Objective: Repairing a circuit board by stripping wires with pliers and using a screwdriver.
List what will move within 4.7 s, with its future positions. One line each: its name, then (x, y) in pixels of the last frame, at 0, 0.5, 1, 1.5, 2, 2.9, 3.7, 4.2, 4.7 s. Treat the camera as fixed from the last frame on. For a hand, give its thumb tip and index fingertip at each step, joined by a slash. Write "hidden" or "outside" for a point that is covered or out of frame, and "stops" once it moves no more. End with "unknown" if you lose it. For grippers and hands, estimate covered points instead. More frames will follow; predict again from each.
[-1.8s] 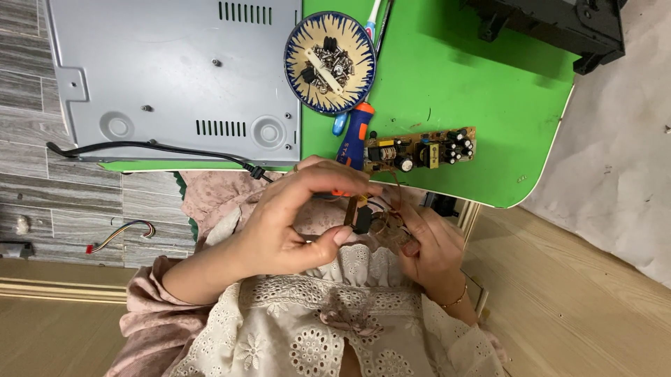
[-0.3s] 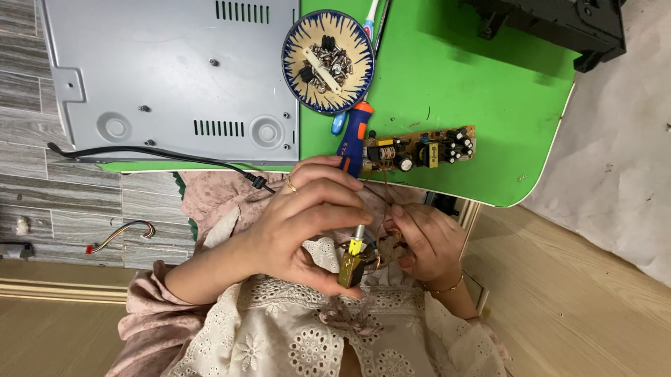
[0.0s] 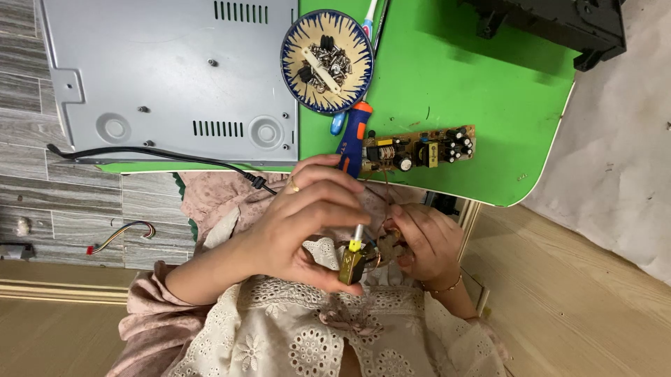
red-handled pliers: (391, 247) (389, 242) (386, 241) (366, 254) (379, 236) (358, 253) (404, 223) (391, 221) (393, 237)
yellow and black push switch: (353, 260) (352, 243) (349, 222) (358, 209) (352, 203) (335, 181) (346, 171) (348, 159) (359, 168)
left hand: (360, 293)/(366, 221) (356, 281)/(363, 208) (348, 254)/(368, 188) (340, 229)/(385, 194) (343, 213)/(347, 192) (340, 185)/(357, 185) (328, 172)/(346, 153) (337, 176)/(349, 147) (345, 188)/(351, 156)
right hand: (389, 251)/(394, 210) (389, 244)/(387, 206) (378, 243)/(376, 212) (368, 265)/(358, 273) (371, 249)/(367, 238) (364, 265)/(366, 296) (407, 245)/(377, 239) (398, 250)/(361, 232) (398, 264)/(358, 231)

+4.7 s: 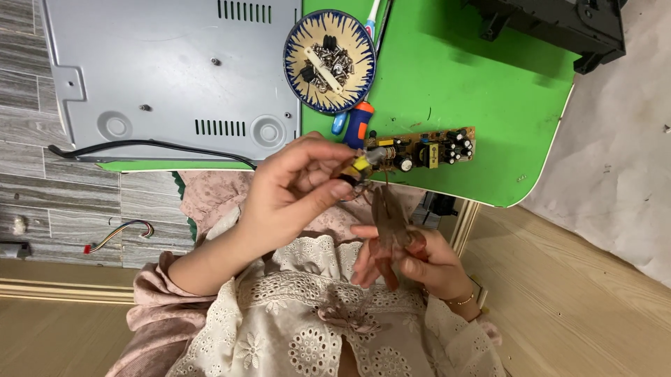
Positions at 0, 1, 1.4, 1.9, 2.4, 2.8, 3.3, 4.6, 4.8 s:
red-handled pliers: (392, 237) (461, 209) (477, 170) (460, 197) (419, 231) (386, 237) (380, 236) (374, 256) (368, 250)
yellow and black push switch: (359, 168) (336, 146) (328, 148) (336, 164) (344, 180) (347, 183) (351, 192) (336, 224) (336, 221)
left hand: (344, 188)/(351, 156) (321, 161)/(337, 139) (314, 159)/(329, 139) (320, 167)/(343, 152) (327, 176)/(351, 164) (332, 176)/(353, 163) (336, 190)/(344, 169) (326, 202)/(339, 208) (320, 194)/(340, 200)
right hand: (398, 263)/(357, 230) (453, 234)/(436, 202) (471, 191)/(479, 157) (458, 222)/(463, 184) (428, 256)/(416, 222) (409, 269)/(386, 225) (403, 270)/(380, 274) (393, 274)/(348, 249) (377, 273)/(350, 268)

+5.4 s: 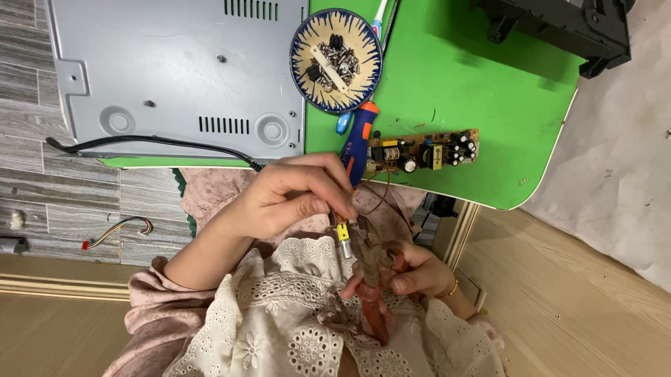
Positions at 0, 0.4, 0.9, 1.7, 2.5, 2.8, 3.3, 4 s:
red-handled pliers: (373, 268) (371, 281) (385, 253) (388, 256) (376, 244) (440, 220) (511, 127) (491, 141)
yellow and black push switch: (343, 231) (341, 240) (354, 205) (356, 208) (332, 174) (331, 161) (292, 132) (281, 129)
left hand: (330, 205)/(349, 214) (336, 219)/(348, 225) (347, 223)/(375, 192) (354, 217)/(372, 196) (329, 197)/(333, 166) (324, 167)/(330, 144) (302, 151)/(298, 128) (280, 140)/(285, 120)
right hand: (397, 290)/(365, 277) (393, 292)/(357, 298) (399, 267)/(371, 288) (398, 272)/(382, 285) (382, 269)/(366, 263) (435, 241)/(446, 247) (498, 147)/(522, 120) (354, 201)/(350, 193)

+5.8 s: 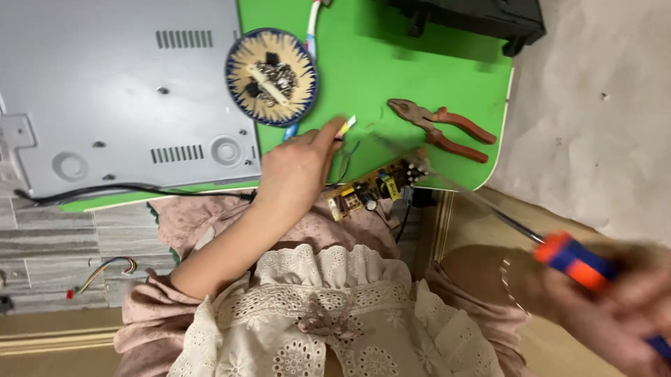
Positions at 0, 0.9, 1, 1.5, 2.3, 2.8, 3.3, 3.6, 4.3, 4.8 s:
yellow and black push switch: (342, 130) (344, 131) (342, 131) (345, 129) (345, 133) (345, 130) (345, 142) (340, 140) (321, 154) (300, 155)
blue and orange screwdriver: (556, 251) (526, 237) (525, 238) (512, 232) (534, 213) (526, 188) (548, 243) (497, 206) (402, 132) (348, 115)
brown power circuit board: (377, 186) (378, 188) (378, 188) (378, 188) (378, 188) (378, 188) (378, 188) (378, 188) (370, 190) (363, 189)
left hand: (334, 142)/(332, 116) (328, 136)/(329, 128) (327, 135)/(328, 127) (328, 137)/(330, 128) (327, 137)/(332, 131) (326, 138)/(333, 125) (334, 156)/(333, 135) (331, 159)/(331, 126) (318, 176)/(317, 134) (297, 169)/(296, 146)
right hand: (592, 295)/(634, 320) outside/(642, 327) outside/(642, 330) (593, 353)/(610, 319) outside/(663, 285) outside/(648, 218) (620, 344)/(620, 332) (574, 335)/(572, 288) (426, 157)/(449, 128) (440, 134)/(449, 99)

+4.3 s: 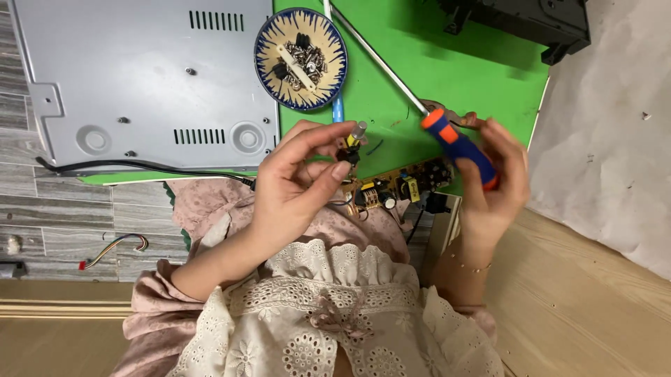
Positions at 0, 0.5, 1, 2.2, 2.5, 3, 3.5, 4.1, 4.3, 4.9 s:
red-handled pliers: (459, 118) (459, 118) (461, 129) (360, 178) (367, 183) (373, 187) (376, 198) (383, 207) (386, 206) (383, 199)
yellow and black push switch: (351, 147) (330, 146) (310, 148) (304, 142) (311, 145) (311, 149) (312, 156) (324, 178) stops
blue and orange screwdriver: (443, 130) (390, 107) stops
brown power circuit board: (398, 187) (392, 186) (388, 194) (354, 162) stops
left hand: (346, 169)/(350, 127) (326, 160)/(328, 136) (308, 157)/(312, 139) (292, 160)/(305, 165) (297, 160)/(297, 161) (299, 163)/(301, 161) (295, 168)/(303, 170) (309, 184)/(309, 184) (312, 178)/(315, 168) (316, 182)/(310, 187)
right hand: (455, 159)/(483, 132) (472, 137)/(486, 102) (467, 155)/(479, 145) (369, 202)/(371, 199) (383, 217)/(374, 186) (392, 222)/(387, 207) (396, 230)/(392, 216) (389, 239)/(358, 190) (388, 231)/(387, 211) (374, 210)/(395, 200)

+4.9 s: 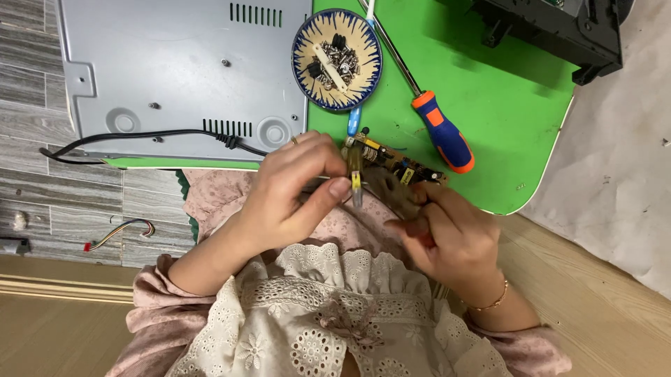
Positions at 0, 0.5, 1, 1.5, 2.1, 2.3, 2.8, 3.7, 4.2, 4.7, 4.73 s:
red-handled pliers: (405, 205) (396, 225) (389, 229) (384, 224) (385, 222) (384, 220) (388, 228) (387, 247) (386, 248) (394, 226) (395, 226)
yellow and black push switch: (355, 176) (356, 205) (352, 208) (348, 195) (346, 192) (346, 195) (345, 198) (355, 223) (359, 220) (374, 185) (376, 186)
left hand: (346, 183)/(339, 188) (347, 210)/(338, 217) (338, 209)/(331, 220) (338, 196)/(327, 209) (338, 191)/(322, 209) (339, 190)/(319, 205) (334, 189)/(326, 196) (342, 211)/(333, 224) (344, 208)/(339, 216) (365, 217)/(363, 168) (375, 238)/(367, 160)
right hand: (395, 216)/(418, 207) (378, 247)/(403, 239) (378, 261)/(387, 261) (380, 252)/(381, 258) (381, 243)/(393, 232) (383, 243)/(394, 233) (382, 252)/(403, 231) (383, 286)/(377, 272) (393, 282)/(397, 287) (393, 259)/(395, 270) (391, 258)/(397, 267)

